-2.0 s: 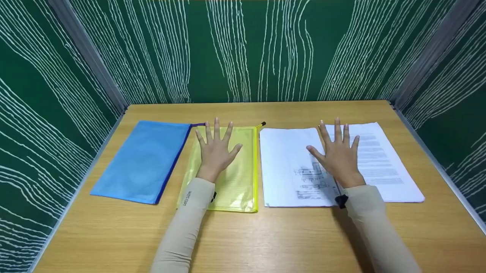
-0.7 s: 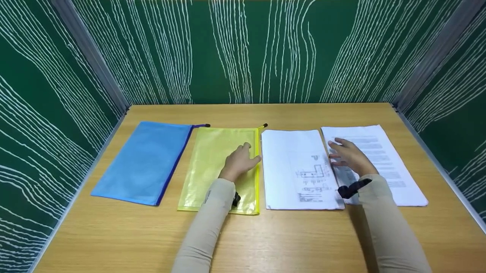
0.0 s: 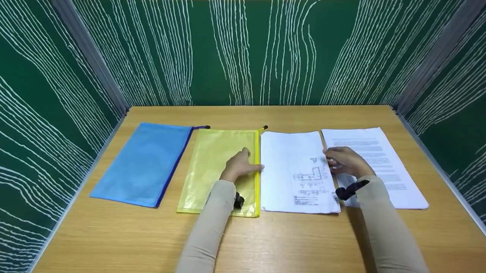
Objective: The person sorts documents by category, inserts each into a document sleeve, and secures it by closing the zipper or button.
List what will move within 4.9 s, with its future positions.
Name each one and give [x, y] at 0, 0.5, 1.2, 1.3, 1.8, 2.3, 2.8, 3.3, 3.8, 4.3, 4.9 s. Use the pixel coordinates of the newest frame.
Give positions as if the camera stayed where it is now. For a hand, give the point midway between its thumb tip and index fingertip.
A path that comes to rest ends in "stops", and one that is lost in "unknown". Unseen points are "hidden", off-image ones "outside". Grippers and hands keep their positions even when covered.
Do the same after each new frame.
white papers with technical drawing: [296, 171] [295, 172] [295, 171] [295, 172] [298, 165] [297, 165] [293, 167] [291, 167] [287, 168] [283, 167] [277, 167]
right hand: [335, 150] [332, 156] [332, 155] [333, 155] [334, 155] [334, 155] [330, 157] [328, 158] [324, 157] [321, 155] [317, 155]

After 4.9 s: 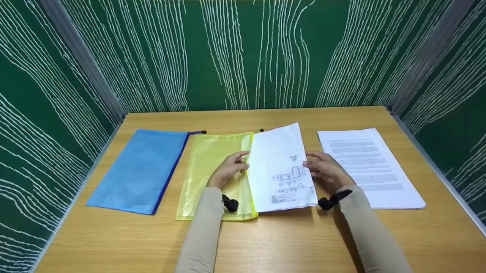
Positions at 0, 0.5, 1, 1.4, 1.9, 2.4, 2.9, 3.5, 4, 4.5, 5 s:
white papers with technical drawing: [273, 170] [267, 170] [263, 171] [261, 172] [257, 172] [251, 172] [246, 173] [242, 173] [238, 174] [235, 174] [230, 175]
right hand: [313, 157] [306, 158] [301, 159] [298, 162] [295, 163] [290, 162] [285, 163] [282, 163] [278, 164] [274, 164] [270, 164]

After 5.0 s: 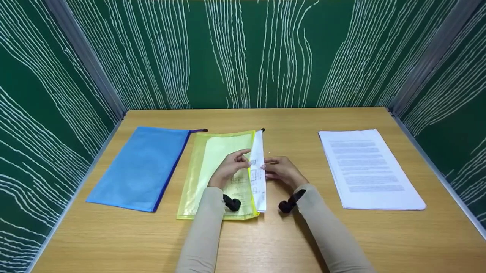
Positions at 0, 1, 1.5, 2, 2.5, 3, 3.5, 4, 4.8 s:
left hand: [261, 155] [261, 156] [262, 156] [262, 155] [262, 156] [262, 156] [264, 158] [267, 156] [261, 144]
right hand: [271, 163] [267, 164] [264, 165] [261, 165] [263, 165] [272, 161] [281, 155] [283, 146] [277, 138]

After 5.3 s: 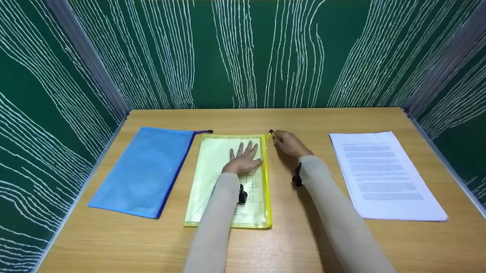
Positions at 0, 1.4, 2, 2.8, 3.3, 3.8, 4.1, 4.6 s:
right hand: [283, 135] [290, 143] [288, 148] [290, 155] [291, 156] [292, 159] stops

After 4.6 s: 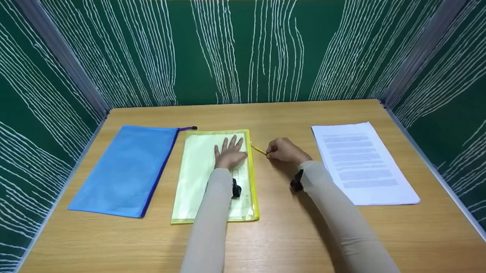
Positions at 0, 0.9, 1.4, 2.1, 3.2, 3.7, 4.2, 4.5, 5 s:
right hand: [277, 154] [278, 157] [279, 158] [282, 163] [286, 172] [288, 177] [290, 183] [290, 186] [292, 190]

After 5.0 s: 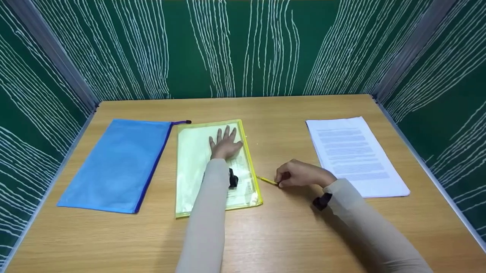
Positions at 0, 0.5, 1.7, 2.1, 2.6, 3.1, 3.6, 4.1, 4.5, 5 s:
right hand: [288, 183] [291, 188] [297, 202] [300, 206] [299, 205] [295, 196] [281, 178] [272, 153] [267, 149] [261, 159]

